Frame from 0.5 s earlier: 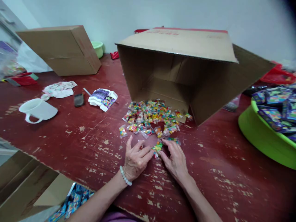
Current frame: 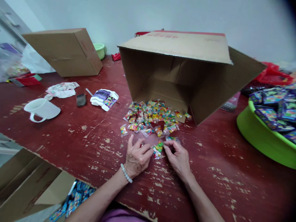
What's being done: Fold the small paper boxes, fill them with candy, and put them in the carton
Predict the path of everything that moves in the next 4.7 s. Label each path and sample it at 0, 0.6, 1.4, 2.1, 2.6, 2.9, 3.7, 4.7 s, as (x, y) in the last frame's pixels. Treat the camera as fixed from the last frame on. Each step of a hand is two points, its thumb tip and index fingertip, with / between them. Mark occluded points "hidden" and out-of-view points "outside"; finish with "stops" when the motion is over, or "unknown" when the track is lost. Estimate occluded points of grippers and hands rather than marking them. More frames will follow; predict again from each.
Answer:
green and yellow candy packet: (158, 149) (161, 148) (165, 161) (166, 171) (166, 172) (166, 172) (168, 163) (167, 159)
left hand: (151, 152)/(155, 151) (157, 161)/(162, 154) (167, 168)/(164, 160) (167, 178)/(166, 168) (167, 178)/(165, 169) (166, 178)/(164, 169) (148, 159)/(151, 154) (137, 138)/(141, 137)
right hand: (165, 145)/(164, 144) (164, 146)/(162, 140) (172, 162)/(168, 156) (173, 173)/(171, 163) (174, 176)/(172, 167) (173, 176)/(172, 168) (177, 162)/(177, 158) (167, 127)/(167, 124)

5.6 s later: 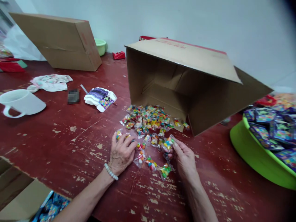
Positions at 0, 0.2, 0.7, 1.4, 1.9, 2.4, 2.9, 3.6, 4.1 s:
yellow and orange candy packet: (177, 123) (177, 123) (177, 123) (178, 126) (130, 162) (123, 165) hidden hidden hidden
left hand: (133, 145)/(138, 144) (131, 144)/(138, 140) (155, 136)/(156, 129) (118, 150)/(124, 145) (129, 157)/(131, 152) (121, 169)/(124, 153) outside outside unknown
right hand: (173, 143)/(170, 138) (172, 144)/(170, 139) (180, 142)/(178, 139) (181, 127)/(182, 124) (131, 168)/(130, 152) (130, 163)/(133, 154) (99, 198)/(92, 194) (74, 213)/(64, 203) (76, 214)/(70, 200)

